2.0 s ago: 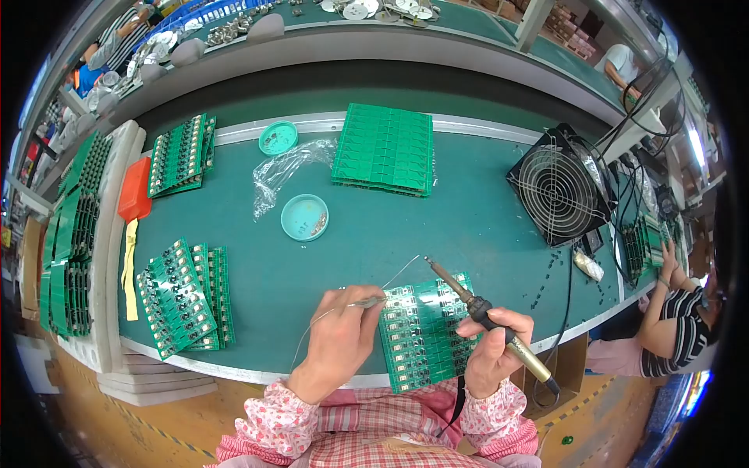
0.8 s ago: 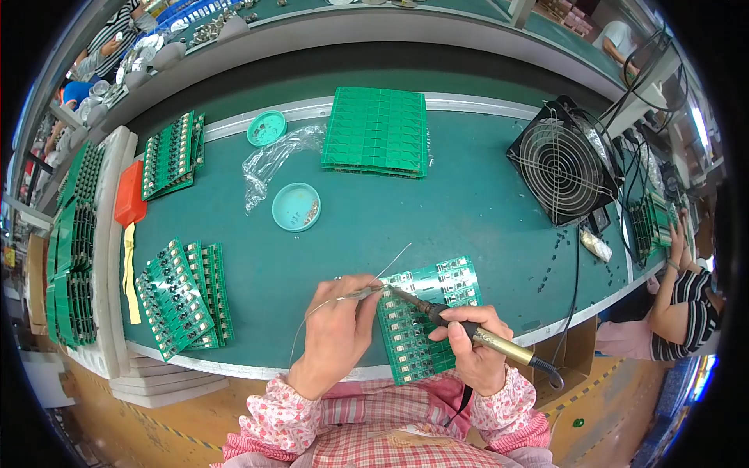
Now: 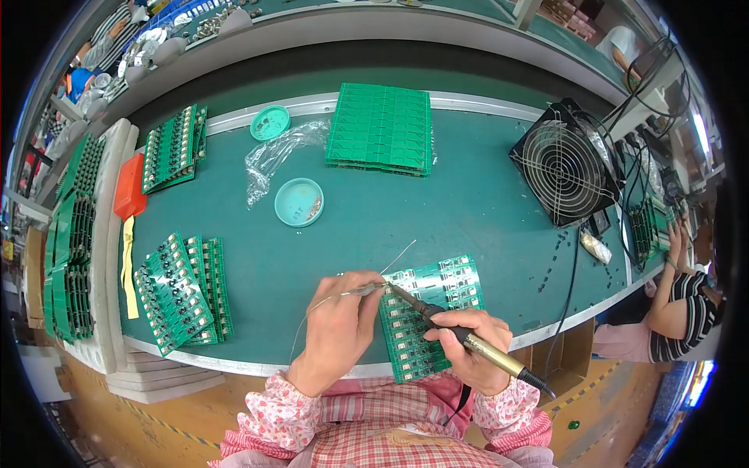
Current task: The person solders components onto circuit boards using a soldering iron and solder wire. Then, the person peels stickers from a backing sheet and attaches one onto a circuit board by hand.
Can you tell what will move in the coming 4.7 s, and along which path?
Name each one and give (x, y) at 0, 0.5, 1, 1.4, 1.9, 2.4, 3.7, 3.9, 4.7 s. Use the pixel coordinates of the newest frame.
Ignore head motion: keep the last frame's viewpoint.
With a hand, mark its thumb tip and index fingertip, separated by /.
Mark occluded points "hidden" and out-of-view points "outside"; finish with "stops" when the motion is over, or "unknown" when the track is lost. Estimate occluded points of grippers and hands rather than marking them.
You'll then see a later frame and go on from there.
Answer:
soldering iron: (454, 329) (448, 340) (439, 347) (455, 329) (452, 337) (486, 327) (511, 285) (525, 294) (531, 305)
green circuit board panel: (433, 318) (433, 318) (433, 318) (433, 318) (433, 318) (433, 318) (450, 313) (456, 313) (462, 324)
metal tweezers: (357, 291) (357, 291) (358, 290) (358, 290) (358, 292) (354, 293) (349, 311) (342, 311) (341, 315)
solder wire: (346, 294) (346, 292) (346, 292) (346, 293) (346, 294) (345, 295) (363, 291) (356, 287) (365, 297)
left hand: (376, 292)/(377, 281) (377, 293)/(376, 282) (377, 291)/(376, 281) (376, 292)/(376, 280) (376, 292)/(378, 281) (375, 293)/(379, 282) (380, 314)/(374, 298) (376, 311)/(369, 296) (388, 324)/(387, 303)
right hand: (432, 331)/(438, 317) (421, 336)/(431, 323) (414, 342)/(421, 324) (437, 326)/(444, 314) (431, 345)/(435, 330) (465, 329)/(472, 316) (481, 316)/(507, 270) (490, 319)/(518, 280) (501, 319)/(535, 283)

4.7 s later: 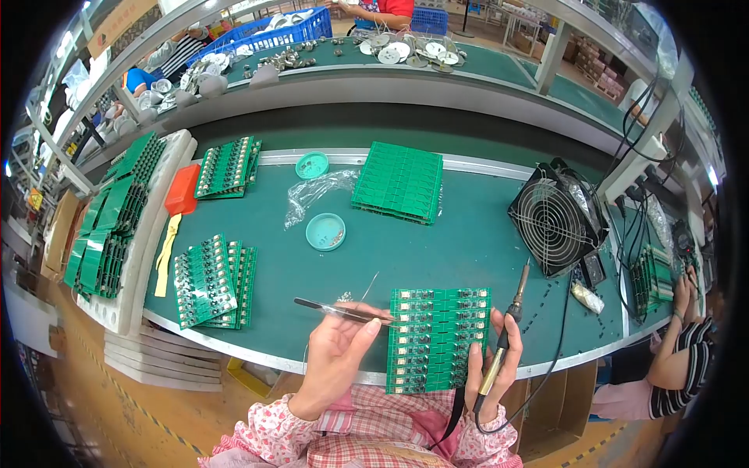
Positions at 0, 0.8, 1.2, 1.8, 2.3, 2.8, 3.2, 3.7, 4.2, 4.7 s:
soldering iron: (506, 336) (507, 346) (506, 343) (507, 350) (492, 330) (461, 290) (475, 290) (478, 303) (479, 306) (480, 309)
green circuit board panel: (438, 340) (442, 339) (433, 342) (427, 349) (422, 346) (416, 343) (419, 338) (410, 366) stops
metal tweezers: (341, 311) (347, 307) (350, 295) (353, 289) (366, 283) (364, 284) (360, 313) stops
solder wire: (360, 301) (363, 297) (362, 284) (363, 279) (376, 281) (380, 279) (344, 318) (368, 307) stops
left hand: (375, 325)/(377, 310) (378, 321)/(379, 308) (374, 305)/(377, 298) (373, 300)/(378, 294) (389, 299)/(392, 293) (392, 299)/(394, 292) (384, 339)/(387, 330) (373, 335)/(376, 327) stops
right hand: (478, 347)/(509, 316) (477, 352)/(508, 328) (473, 363)/(508, 327) (473, 373)/(507, 335) (462, 344)/(484, 311) (438, 305)/(449, 270) (449, 303)/(461, 270) (449, 325)/(461, 276) (453, 328)/(463, 279) (452, 331)/(464, 282)

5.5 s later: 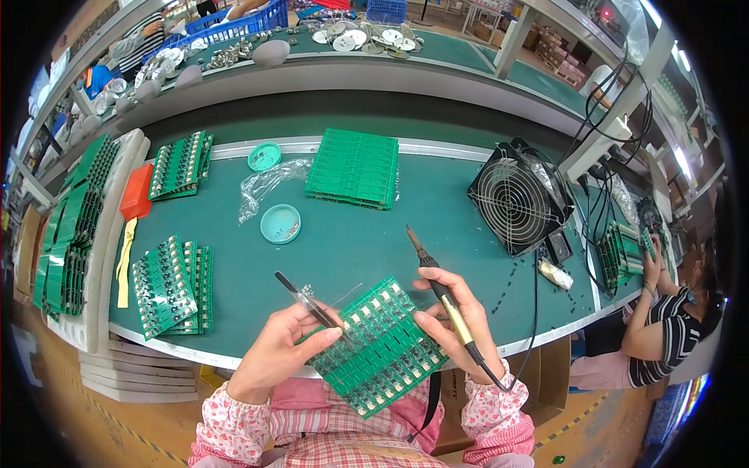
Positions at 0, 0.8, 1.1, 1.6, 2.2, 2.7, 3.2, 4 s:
soldering iron: (440, 290) (443, 325) (446, 323) (492, 340) (602, 291) (580, 245) stops
green circuit board panel: (374, 346) (388, 335) stops
metal tweezers: (311, 305) (312, 339) (302, 328) (289, 318) (282, 323) (287, 322) (272, 315) (210, 298)
solder wire: (332, 304) (299, 343) (315, 327) (304, 312) (291, 309) (300, 308) (293, 299) (193, 348)
left hand: (337, 334)/(338, 319) (338, 368)/(337, 350) (329, 344)/(327, 329) (318, 324)/(310, 309) (309, 322)/(305, 308) (315, 323)/(310, 310) (306, 316)/(303, 303) (220, 334)/(203, 329)
right hand: (416, 317)/(425, 271) (418, 348)/(434, 308) (420, 344)/(435, 309) (490, 343)/(490, 329) (608, 282)/(603, 275) (583, 242)/(570, 236) outside/(346, 466) (266, 361)/(248, 353)

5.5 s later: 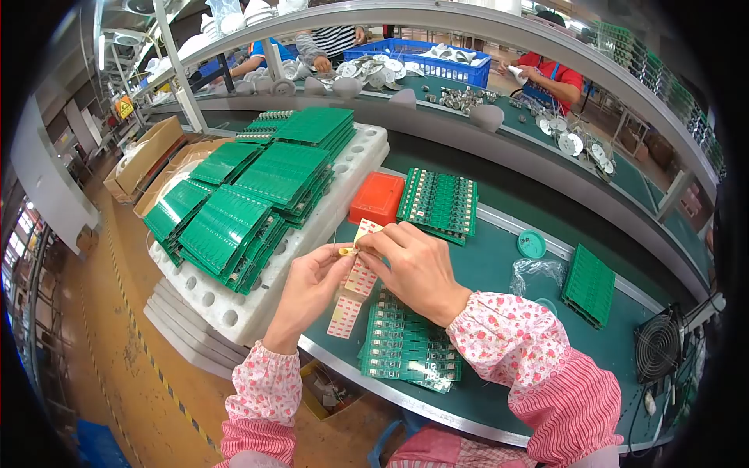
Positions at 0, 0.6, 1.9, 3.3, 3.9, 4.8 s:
solder wire: (328, 257) (334, 246) (410, 360) (535, 434) (518, 436) hidden
small sticker: hidden (353, 251) (468, 348) (585, 422) (575, 385) (575, 386)
left hand: (350, 259)/(356, 250) (346, 256)/(353, 255) (441, 360)/(452, 365) (569, 425)/(579, 419) (552, 447)/(564, 425) unknown
right hand: (365, 256)/(368, 246) (361, 257)/(364, 249) (486, 360)/(480, 347) (590, 418)/(588, 416) (580, 388)/(582, 386) (578, 389)/(581, 387)

